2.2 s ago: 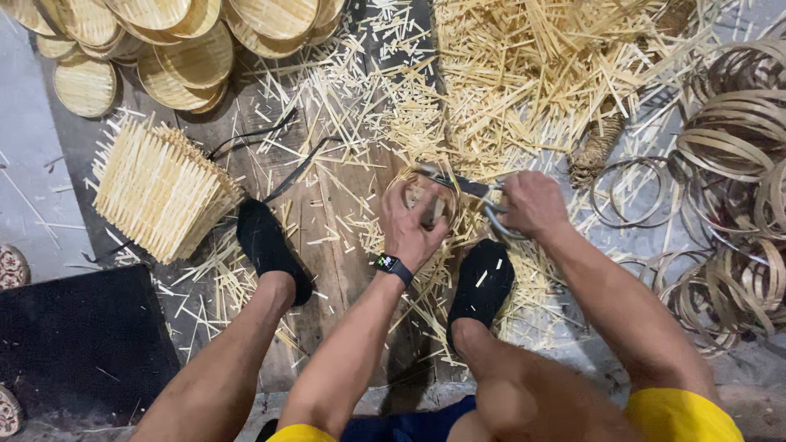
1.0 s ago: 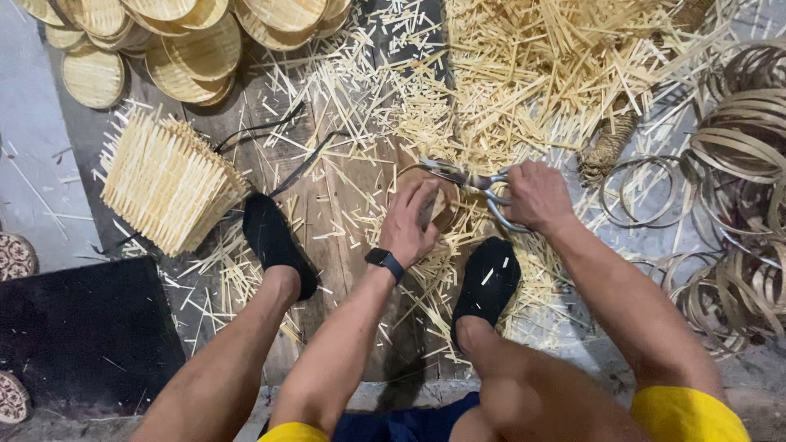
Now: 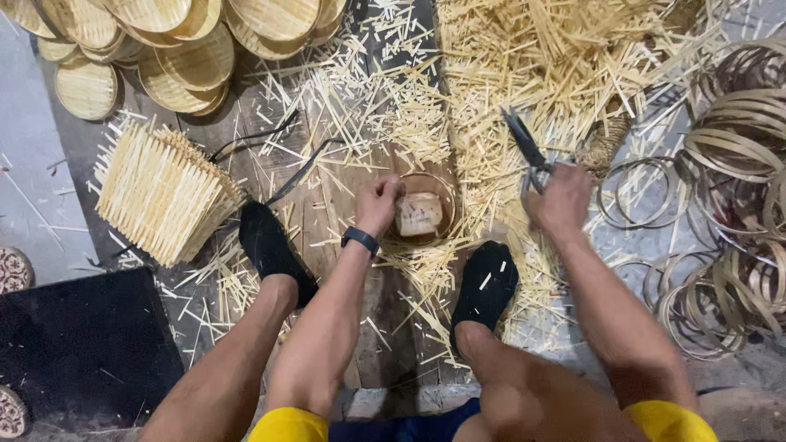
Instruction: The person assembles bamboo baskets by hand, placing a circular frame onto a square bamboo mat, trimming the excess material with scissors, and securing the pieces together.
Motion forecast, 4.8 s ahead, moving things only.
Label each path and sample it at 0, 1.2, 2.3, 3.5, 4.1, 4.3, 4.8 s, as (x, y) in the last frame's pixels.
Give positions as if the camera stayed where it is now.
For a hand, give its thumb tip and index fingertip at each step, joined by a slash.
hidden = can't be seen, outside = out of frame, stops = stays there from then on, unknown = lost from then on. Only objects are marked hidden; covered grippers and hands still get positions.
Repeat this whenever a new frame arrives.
large metal scissors: (534, 157) (548, 170) stops
round wooden mold: (420, 212) (423, 215) (436, 237) (397, 211) (399, 209) (399, 209) hidden
round bamboo basket: (420, 209) (417, 211) (385, 228) (147, 35) stops
woven bamboo mat: hidden hidden hidden hidden (150, 180) (198, 130) (406, 201)
left hand: (394, 177)/(398, 181) (390, 220)/(387, 214) (378, 193)/(382, 202) (351, 197)/(330, 185) (128, 198)/(119, 187) (229, 198)/(220, 175) (371, 213)/(339, 202)
right hand: (528, 192)/(553, 176) (454, 208)/(453, 227) (461, 225)/(447, 223) (434, 220)/(436, 209) (459, 222)/(454, 228) (459, 206)/(452, 217) (435, 209)/(440, 201)

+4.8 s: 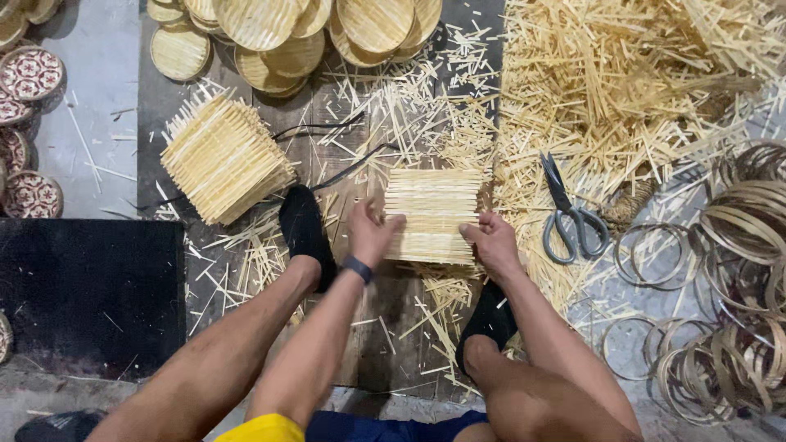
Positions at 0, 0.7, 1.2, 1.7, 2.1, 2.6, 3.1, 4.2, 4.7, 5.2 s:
woven bamboo mat: (431, 216) (420, 217) (453, 222) stops
bamboo ring frame: hidden hidden (533, 251) (503, 337) (481, 347) (453, 245) (450, 239) (444, 202) (448, 202) (453, 215)
left hand: (400, 219)/(372, 203) (392, 217)/(375, 202) (471, 203)/(471, 181) (463, 250)/(478, 242) (427, 210)/(431, 274) (394, 187)/(422, 206) (414, 179)/(416, 196) (409, 197)/(406, 192) (410, 194)/(405, 191) (420, 211)/(414, 201)
right hand: (462, 228)/(466, 222) (594, 237)/(604, 237) (574, 266)/(565, 264) (480, 290)/(482, 269) (458, 292)/(458, 288) (494, 203)/(486, 204) (505, 192)/(499, 232) (479, 195)/(485, 188) (480, 199)/(485, 192) (486, 212)/(492, 204)

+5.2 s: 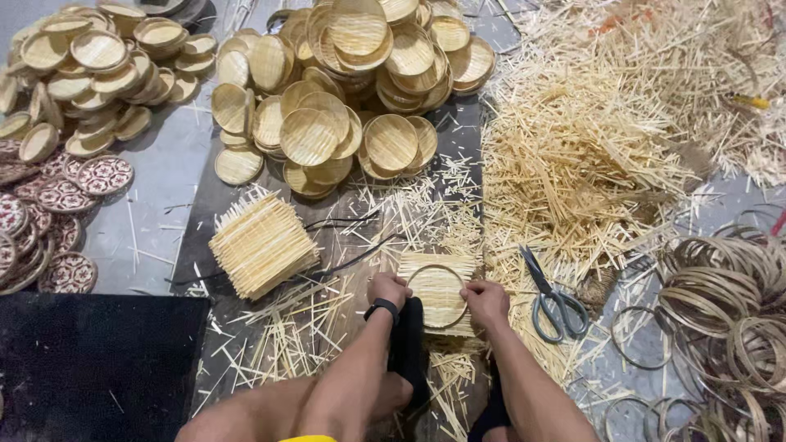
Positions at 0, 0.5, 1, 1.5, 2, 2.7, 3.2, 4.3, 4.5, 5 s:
large metal scissors: (551, 298) (551, 298) (551, 298) (551, 298) (551, 298) (551, 298) (525, 291) (489, 286) stops
round wooden mold: hidden hidden hidden hidden hidden hidden (420, 292) (447, 277) stops
woven bamboo mat: (436, 293) (436, 293) (446, 287) (450, 291) (444, 299) (453, 310) (430, 295) (453, 268) stops
bamboo ring frame: (436, 296) (438, 297) (446, 290) (450, 293) (445, 302) (447, 308) (421, 299) (446, 278) stops
left hand: (408, 293)/(403, 285) (407, 288)/(402, 289) (445, 265)/(445, 258) (451, 262)/(452, 263) (450, 263)/(445, 267) (438, 313)/(449, 296) (432, 310)/(408, 273) (450, 294)/(437, 256) (447, 298)/(444, 256) (450, 295)/(442, 262)
right hand: (463, 292)/(467, 287) (463, 293)/(468, 288) (438, 313)/(438, 331) (437, 320)/(436, 339) (462, 284)/(470, 296) (636, 284)/(647, 281) (520, 321)/(540, 308) (496, 300)/(513, 306) (494, 304)/(515, 294) (497, 301)/(513, 300)

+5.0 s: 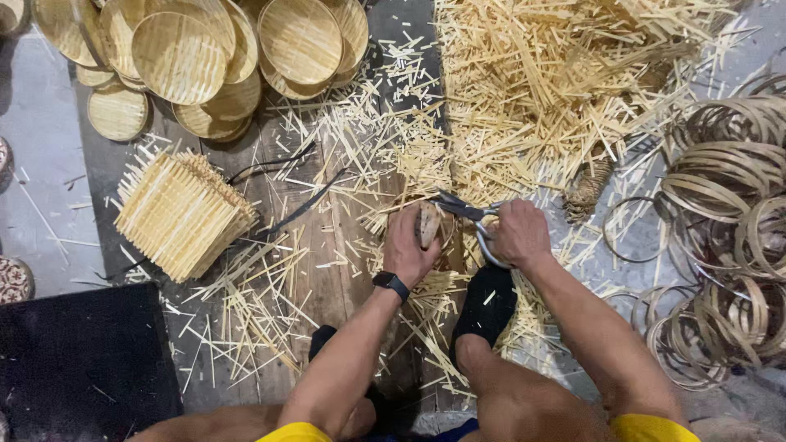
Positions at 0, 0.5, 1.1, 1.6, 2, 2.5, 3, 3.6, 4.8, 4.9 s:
large metal scissors: (479, 217) (489, 219) (475, 212) (477, 215) (474, 215) (488, 222) (534, 199) (493, 220) (535, 208) (535, 208)
round wooden mold: (429, 226) (425, 230) (424, 227) (423, 226) (429, 229) (425, 234) (415, 230) (420, 232) (423, 242) (423, 236)
woven bamboo mat: (425, 228) (424, 230) (421, 228) (422, 227) (426, 230) (422, 234) (419, 231) (421, 234) (423, 246) (424, 240)
bamboo ring frame: (425, 228) (424, 230) (421, 228) (422, 227) (426, 230) (422, 234) (419, 231) (421, 234) (423, 246) (424, 240)
left hand: (431, 241)/(415, 206) (417, 248)/(429, 216) (434, 250)/(440, 230) (424, 257)/(437, 241) (427, 247)/(418, 210) (418, 249)/(430, 214) (432, 247)/(401, 211) (438, 239)/(410, 207) (409, 209)/(408, 211) (396, 217)/(399, 216)
right hand: (490, 230)/(510, 224) (497, 229)/(515, 213) (487, 226)/(507, 210) (496, 225)/(507, 213) (484, 230)/(504, 213) (504, 232)/(514, 223) (520, 214)/(537, 225) (504, 234)/(520, 232) (450, 247)/(454, 254) (452, 250)/(453, 258)

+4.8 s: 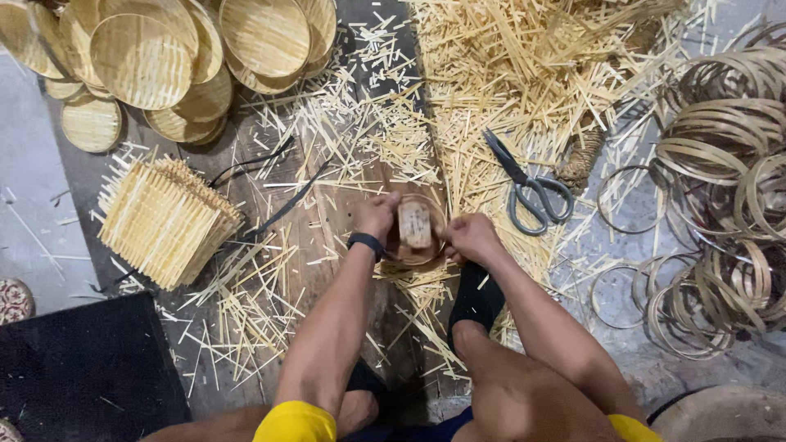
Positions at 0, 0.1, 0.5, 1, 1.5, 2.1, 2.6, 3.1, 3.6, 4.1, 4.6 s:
round wooden mold: (415, 227) (415, 221) (411, 225) (428, 225) (427, 237) (445, 245) (426, 234) (403, 215) (399, 216) hidden hidden
woven bamboo mat: (415, 231) (415, 226) (412, 227) (417, 219) (402, 222) (344, 194) hidden hidden hidden hidden hidden
bamboo ring frame: (415, 231) (415, 226) (412, 227) (417, 219) (402, 222) (344, 194) hidden hidden hidden hidden hidden
woven bamboo mat: hidden hidden hidden hidden hidden hidden hidden (157, 224) (128, 216) (388, 219) (399, 222)
left hand: (399, 195)/(398, 196) (386, 203)/(389, 202) (390, 229)/(390, 229) (399, 239)/(392, 220) (380, 208)/(382, 209) (317, 160)/(318, 158) (382, 197)/(389, 215) (293, 211)/(261, 188) (148, 236)/(145, 232) (387, 265)/(393, 254) (367, 234)/(359, 231)
right hand: (441, 231)/(447, 237) (443, 234)/(445, 242) (436, 229)/(445, 237) (422, 245)/(446, 228) (422, 255)/(438, 246) (451, 245)/(449, 240) (447, 242)/(431, 234) (427, 225)/(426, 225) (441, 229)/(437, 238) (439, 217)/(435, 216) (434, 228)/(442, 225)

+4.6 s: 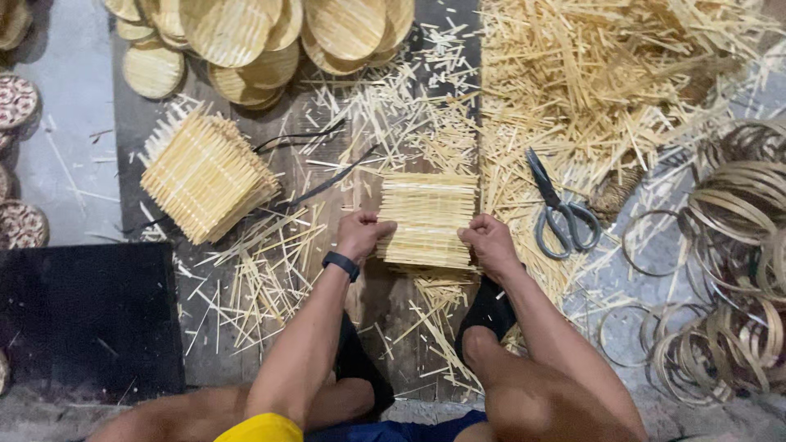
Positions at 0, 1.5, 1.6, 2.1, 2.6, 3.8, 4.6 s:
woven bamboo mat: (426, 220) (424, 243) stops
bamboo ring frame: hidden (496, 346) (479, 361) (446, 256) (430, 262) (429, 216) (429, 224)
left hand: (393, 226)/(384, 222) (444, 237)/(464, 274) (433, 225)/(447, 289) (377, 208)/(416, 226) (399, 203)/(398, 227) (395, 213)/(391, 206) (395, 218)/(388, 223)
right hand: (460, 232)/(468, 230) (481, 305)/(490, 291) (461, 319)/(467, 309) (455, 231)/(462, 218) (479, 210)/(471, 250) (464, 212)/(469, 204) (460, 221)/(471, 220)

